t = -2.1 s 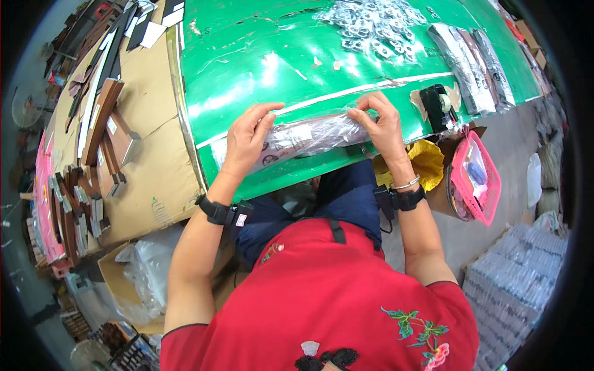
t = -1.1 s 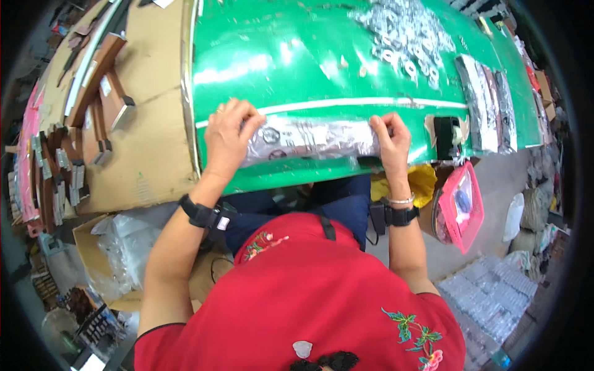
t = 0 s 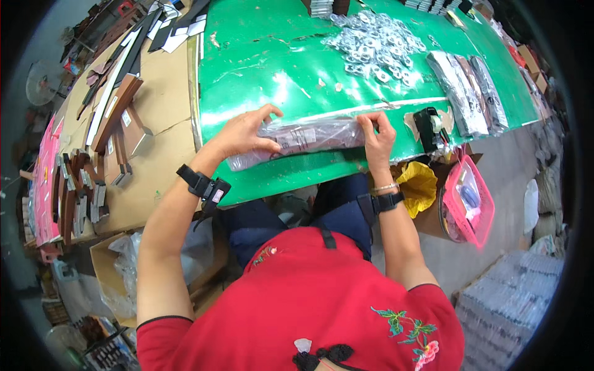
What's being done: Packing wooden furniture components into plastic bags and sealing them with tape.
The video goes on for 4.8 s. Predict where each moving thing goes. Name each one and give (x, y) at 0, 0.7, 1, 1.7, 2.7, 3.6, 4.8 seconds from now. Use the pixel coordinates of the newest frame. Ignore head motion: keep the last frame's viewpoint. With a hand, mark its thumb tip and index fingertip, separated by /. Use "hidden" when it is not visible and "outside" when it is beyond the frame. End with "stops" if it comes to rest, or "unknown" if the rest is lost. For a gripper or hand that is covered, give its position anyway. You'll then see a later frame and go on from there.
wooden parts wrapped in clear plastic: (297, 139) (304, 131) (305, 134) (300, 135) (305, 140) (304, 138) (312, 136)
left hand: (279, 153)/(276, 121) (291, 145)/(282, 135) (288, 137)/(282, 135) (289, 137)/(283, 134) (294, 150)/(301, 129) (302, 150)/(297, 141) (296, 149)/(291, 139)
right hand: (360, 117)/(363, 121) (366, 117)/(367, 121) (365, 120)/(367, 122) (319, 138)/(327, 133) (320, 139)/(323, 137) (312, 144)/(316, 139) (427, 131)/(436, 124)

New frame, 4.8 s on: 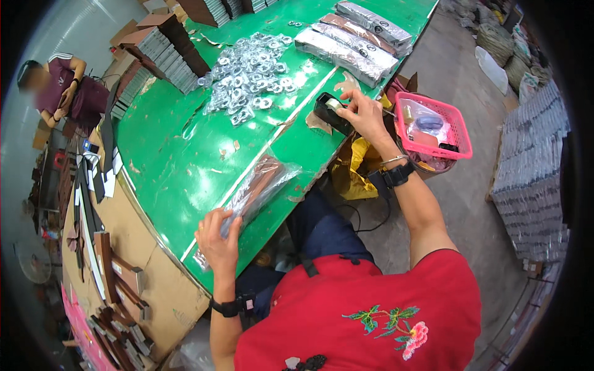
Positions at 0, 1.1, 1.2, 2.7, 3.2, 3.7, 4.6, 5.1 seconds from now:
wooden parts wrapped in clear plastic: (243, 202) (241, 210) (241, 209) (241, 206) (240, 204) (233, 198) (241, 220) (225, 226)
left hand: (238, 221)/(229, 216) (246, 220)/(237, 216) (246, 220)/(237, 216) (249, 209)/(238, 198) (242, 209)/(234, 200) (240, 205)/(223, 194) (245, 239)/(226, 219) (268, 191)/(252, 182)
right hand: (338, 112)/(343, 98) (323, 167)/(324, 167) (300, 184)/(302, 183) (260, 208)/(262, 196) (260, 210)/(262, 199) (252, 205)/(256, 193) (273, 172)/(279, 171) (270, 169)/(273, 167)

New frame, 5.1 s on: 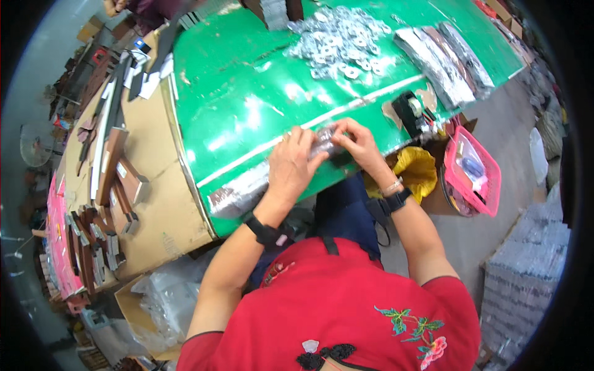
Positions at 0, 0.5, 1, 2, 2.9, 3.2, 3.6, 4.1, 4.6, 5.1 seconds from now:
wooden parts wrapped in clear plastic: (267, 173) (280, 181) (276, 176) (279, 170) (277, 170) (278, 172) (278, 175) (277, 184) (277, 185) (276, 181)
left hand: (327, 158)/(316, 143) (330, 161)/(321, 150) (326, 159)/(321, 146) (320, 153)/(316, 145) (318, 152)/(314, 145) (316, 154)/(313, 145) (321, 158)/(319, 150) (328, 160)/(323, 142) stops
right hand: (335, 140)/(338, 140) (337, 138)/(337, 132) (342, 136)/(341, 131) (349, 138)/(353, 133) (430, 134)/(435, 125) (426, 147)/(427, 146) (411, 155)/(412, 157) (335, 150)/(337, 153) (337, 149)/(339, 153) (341, 159)/(343, 154)

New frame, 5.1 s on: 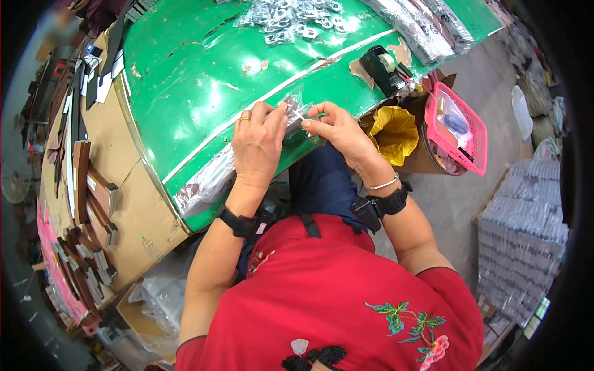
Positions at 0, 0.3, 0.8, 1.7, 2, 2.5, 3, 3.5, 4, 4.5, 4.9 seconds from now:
wooden parts wrapped in clear plastic: (235, 158) (234, 156) (234, 134) (248, 119) (282, 67) (359, 107) outside (412, 16) stops
left hand: (284, 121)/(283, 108) (284, 117)/(283, 106) (240, 91)/(239, 80) (232, 186)/(216, 146) (281, 151)/(273, 116) (304, 129)/(328, 72) (317, 93)/(330, 52) (307, 156)/(317, 136) (323, 144)/(324, 115) (193, 241)/(183, 230) (225, 285)/(223, 293)
right hand: (302, 123)/(304, 116) (298, 128)/(307, 127) (299, 114)/(305, 99) (282, 167)/(281, 154) (312, 160)/(312, 117) (418, 138)/(438, 74) (445, 42)/(463, 18) (435, 48)/(450, 26) (448, 34)/(457, 25) (320, 137)/(305, 130) (259, 213)/(250, 210)

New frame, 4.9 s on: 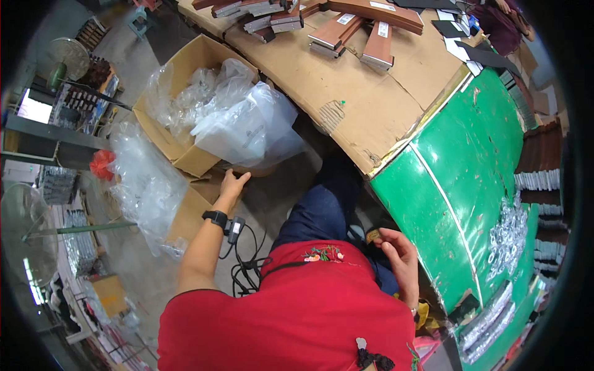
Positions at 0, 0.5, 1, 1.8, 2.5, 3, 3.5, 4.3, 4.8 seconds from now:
clear plastic bag: hidden hidden (250, 139) (259, 174) (271, 181) (301, 202) (414, 197) (441, 215) (455, 203)
left hand: (250, 173)/(234, 167) (253, 165)/(253, 166) (252, 159)/(251, 161) (229, 207)/(242, 208) (270, 155)/(283, 139) (309, 147)/(303, 147) (254, 87)/(252, 72) (395, 231)/(418, 222) (388, 68)/(397, 38)
right hand: (383, 245)/(381, 233) (362, 229)/(359, 219) (334, 220)/(331, 211) (303, 186)/(298, 186) (316, 200)/(313, 205) (339, 189)/(342, 195) (465, 199)/(458, 197) (445, 257)/(468, 243) (415, 241)/(429, 221)

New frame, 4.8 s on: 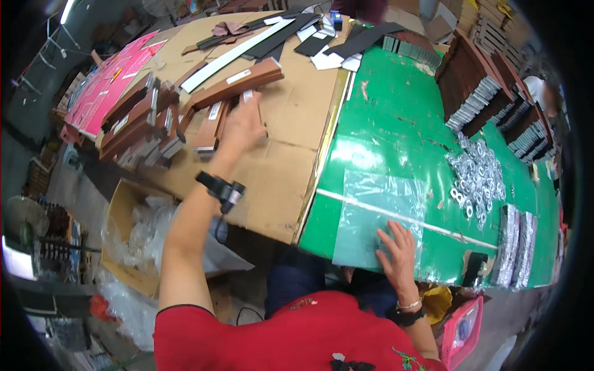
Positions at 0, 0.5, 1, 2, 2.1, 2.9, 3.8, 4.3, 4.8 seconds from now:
clear plastic bag: (381, 218) (381, 218) (381, 218) (381, 218) (381, 218) (379, 211) (378, 196) stops
brown wooden parts with white label: (234, 83) (251, 80) (265, 70) (384, 214) (377, 222) (393, 205) (368, 224) stops
left hand: (266, 129)/(259, 97) (228, 108)/(227, 72) (230, 96)/(234, 66) (327, 259)/(353, 238) (335, 262)/(353, 247) (352, 173)/(351, 165) (308, 242)/(311, 238) (258, 246)/(251, 236) (266, 262)/(267, 250)
right hand: (379, 254)/(379, 232) (367, 243)/(374, 218) (373, 234)/(388, 204) (382, 239)/(397, 213) (375, 241)/(389, 215) (391, 245)/(415, 214) (377, 246)/(385, 218) (374, 280)/(377, 260) (374, 294)/(375, 289)

